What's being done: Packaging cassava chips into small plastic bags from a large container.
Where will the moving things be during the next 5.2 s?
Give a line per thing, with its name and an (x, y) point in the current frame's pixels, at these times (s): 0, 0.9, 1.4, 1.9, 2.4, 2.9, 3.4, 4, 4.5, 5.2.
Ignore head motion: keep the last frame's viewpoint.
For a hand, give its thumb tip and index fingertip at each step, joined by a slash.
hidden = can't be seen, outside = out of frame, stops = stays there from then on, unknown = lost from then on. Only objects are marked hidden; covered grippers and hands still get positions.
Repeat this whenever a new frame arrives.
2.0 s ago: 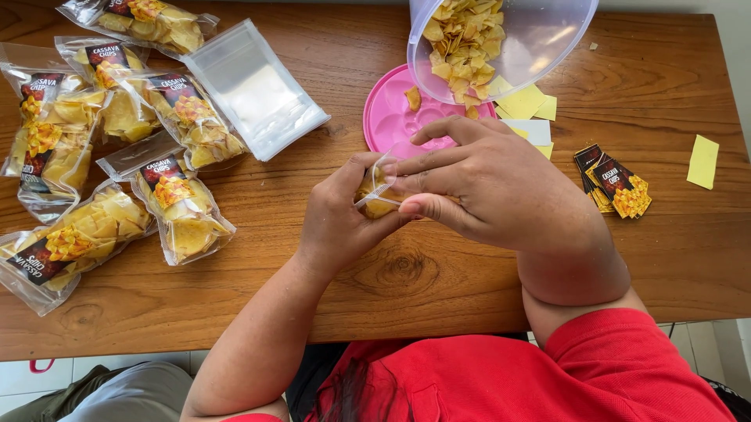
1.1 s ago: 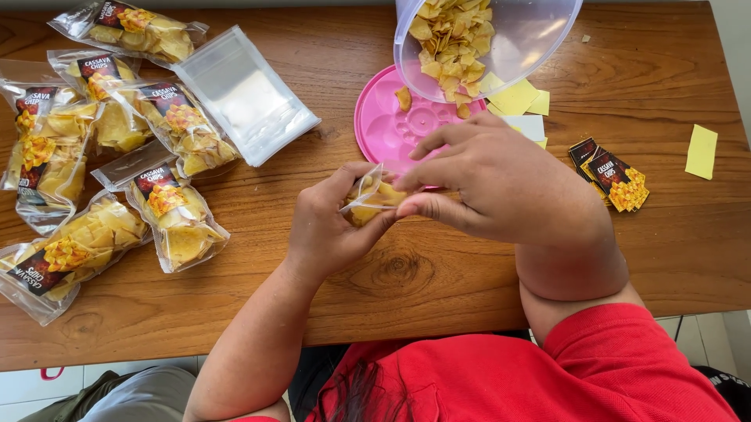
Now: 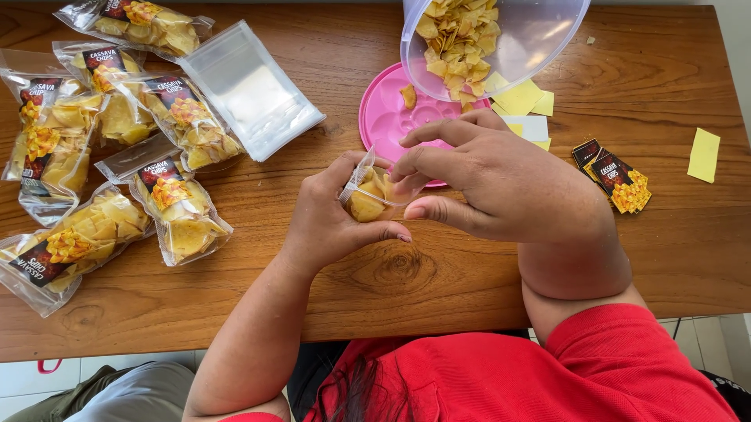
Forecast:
small stack of cassava chips: hidden hidden hidden hidden hidden hidden hidden (462, 6) outside (465, 50)
left hand: (411, 238)/(385, 169) (417, 235)/(393, 174) (413, 229)/(389, 172) (410, 226)/(381, 167) (411, 231)/(383, 176) (405, 228)/(380, 174) stops
right hand: (414, 213)/(398, 177) (399, 215)/(386, 166) (402, 210)/(383, 155) (461, 61)/(470, 67) (454, 69)/(458, 46) (434, 47)/(421, 1) outside (455, 13)/(464, 8) (464, 4)/outside (461, 63)/(461, 44)

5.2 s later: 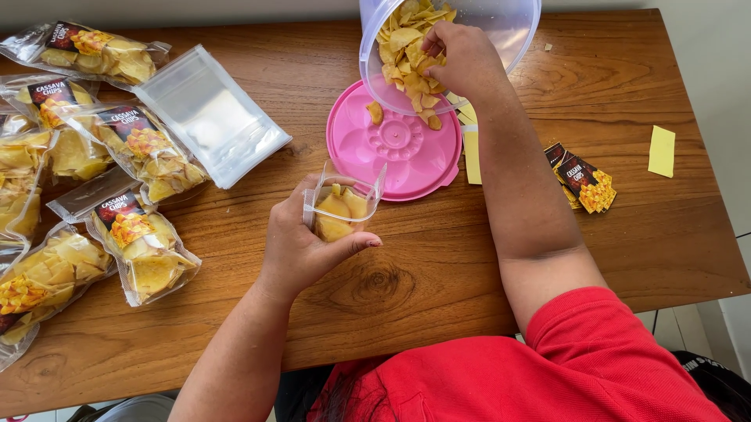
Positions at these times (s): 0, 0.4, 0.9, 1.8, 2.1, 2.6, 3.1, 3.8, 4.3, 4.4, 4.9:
open clear plastic bag of chips: (340, 209) (341, 208) (342, 208) (342, 207) (344, 209) (345, 208) (346, 208) (350, 210) (351, 222) stops
small stack of cassava chips: (432, 61) (437, 46) (422, 52) (409, 63) (410, 60) (408, 57) (437, 113) (421, 57) (362, 211) (363, 213) hidden
left hand: (380, 242)/(348, 189) (380, 241)/(348, 190) (381, 242)/(352, 189) (383, 240)/(351, 189) (385, 241)/(351, 192) (384, 241)/(352, 192) (386, 241)/(354, 189) (387, 245)/(349, 194) (387, 256)/(350, 200) (386, 258)/(351, 198) (394, 256)/(352, 192)
right hand: (429, 73)/(427, 55) (428, 55)/(431, 32) (417, 55)/(418, 32) (411, 70)/(401, 32) (409, 73)/(406, 44) (411, 62)/(405, 47) (446, 124)/(440, 107) (420, 76)/(426, 33) (356, 213)/(349, 210) (360, 217)/(366, 210) (361, 234)/(357, 228)

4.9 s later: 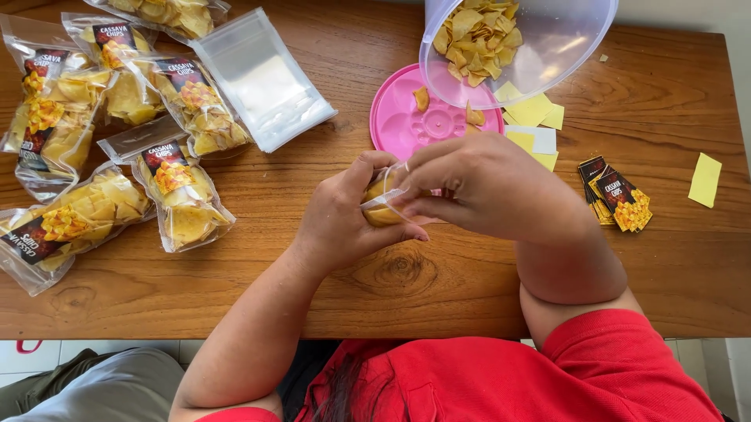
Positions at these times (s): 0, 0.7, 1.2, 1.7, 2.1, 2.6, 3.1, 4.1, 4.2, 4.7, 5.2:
open clear plastic bag of chips: (386, 199) (387, 204) (387, 208) (392, 199) (391, 189) (392, 186) (402, 181) (388, 192) (387, 189) (389, 187) (382, 183)
pinch of cassava chips: hidden hidden hidden hidden hidden hidden (467, 46) (394, 178) (391, 176) hidden hidden
left hand: (427, 237)/(394, 169) (379, 238)/(396, 163) (374, 206)/(398, 168) (375, 229)/(393, 161) (414, 231)/(390, 163) (419, 230)/(385, 161) (416, 224)/(396, 157) (408, 235)/(394, 167) (406, 233)/(393, 164) (406, 237)/(397, 160) (401, 233)/(388, 160)
right hand: (402, 209)/(397, 204) (416, 222)/(404, 222) (399, 217)/(400, 216) (424, 202)/(398, 202) (493, 56)/(489, 49) (467, 65)/(451, 55) (461, 36)/(464, 34) (392, 164)/(412, 170) (391, 168)/(406, 171) (403, 153)/(408, 156) (385, 156)/(393, 153)

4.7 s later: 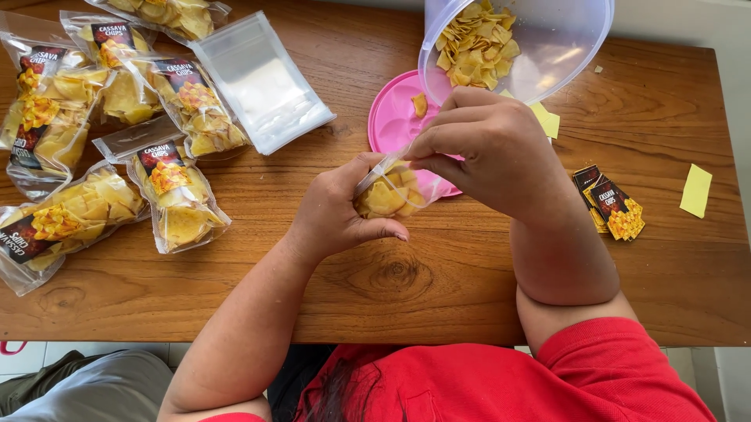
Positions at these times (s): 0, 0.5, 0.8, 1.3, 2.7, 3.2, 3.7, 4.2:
tiny cassava chip fragment: (475, 134) (475, 134) (475, 134) (475, 134) (475, 134) (475, 134) (477, 118) hidden
left hand: (407, 240)/(399, 162) (402, 235)/(390, 162) (406, 235)/(388, 161) (409, 235)/(391, 167) (404, 224)/(384, 157) (403, 226)/(385, 158) (406, 227)/(387, 157) (409, 229)/(389, 160)
right hand: (406, 156)/(411, 158) (389, 158)/(396, 156) (414, 158)/(388, 155) (411, 177)/(382, 178) (472, 122)/(462, 125) (496, 46)/(497, 29) (472, 132)/(477, 126) (462, 121)/(472, 118)

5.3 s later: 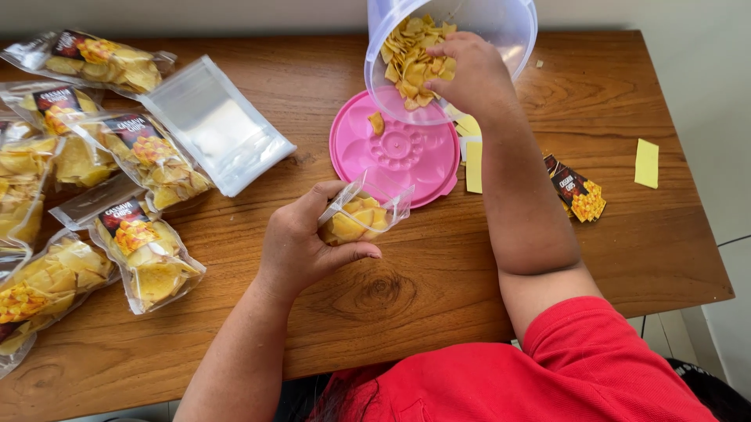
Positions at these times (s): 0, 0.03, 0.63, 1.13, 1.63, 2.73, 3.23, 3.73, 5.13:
open clear plastic bag of chips: (358, 216) (357, 215) (343, 210) (338, 206) (355, 244) (351, 231) (348, 235) (336, 233) (344, 231)
round pale cassava chip: hidden hidden hidden (397, 100) (355, 239) hidden hidden hidden hidden
left hand: (379, 257)/(349, 190) (379, 257)/(349, 190) (369, 250)/(334, 189) (359, 240)/(334, 186) (378, 292)/(361, 219) (385, 274)/(356, 209) (381, 274)/(350, 202) (378, 264)/(338, 206) (384, 265)/(340, 203)
right hand: (423, 85)/(424, 52) (423, 85)/(423, 46) (409, 25)/(416, 6) (406, 104)/(416, 96) (362, 232)/(375, 233) (340, 208)/(347, 214) (354, 219)/(355, 213) (334, 244)/(365, 229) (377, 241)/(372, 232)

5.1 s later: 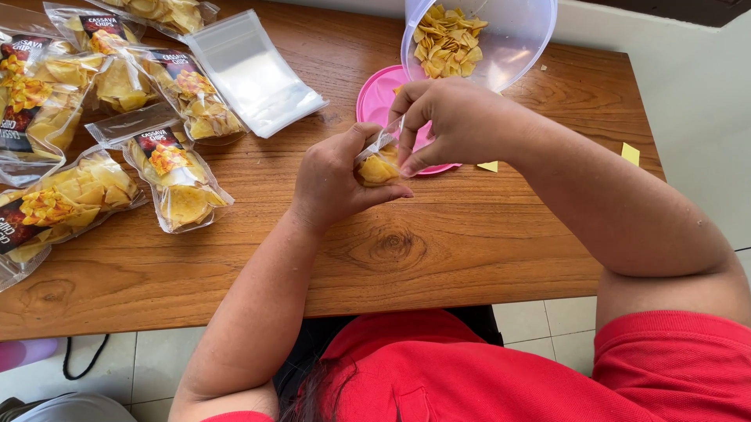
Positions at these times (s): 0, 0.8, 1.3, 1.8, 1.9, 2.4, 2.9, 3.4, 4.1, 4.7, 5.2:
open clear plastic bag of chips: (379, 161) (374, 156) (377, 156) (376, 158) (379, 159) (375, 157) (378, 148) (378, 146) (378, 147) (378, 145) (370, 140)
yellow cassava chip: hidden hidden hidden hidden hidden hidden hidden hidden hidden (439, 44) (461, 31)
left hand: (412, 195)/(379, 133) (409, 187)/(373, 128) (404, 184)/(371, 128) (410, 188)/(378, 130) (410, 189)/(376, 133) (410, 180)/(375, 127) (404, 180)/(367, 125) (402, 180)/(367, 126) (403, 180)/(370, 128) (402, 180)/(368, 128) (396, 178)/(358, 123)
right hand: (407, 173)/(403, 165) (393, 169)/(400, 146) (398, 166)/(400, 150) (397, 171)/(390, 159) (396, 165)/(404, 159) (387, 168)/(393, 149) (466, 55)/(467, 19) (469, 26)/(468, 21) (431, 42)/(431, 19) (445, 47)/(440, 38) (465, 37)/(463, 26)

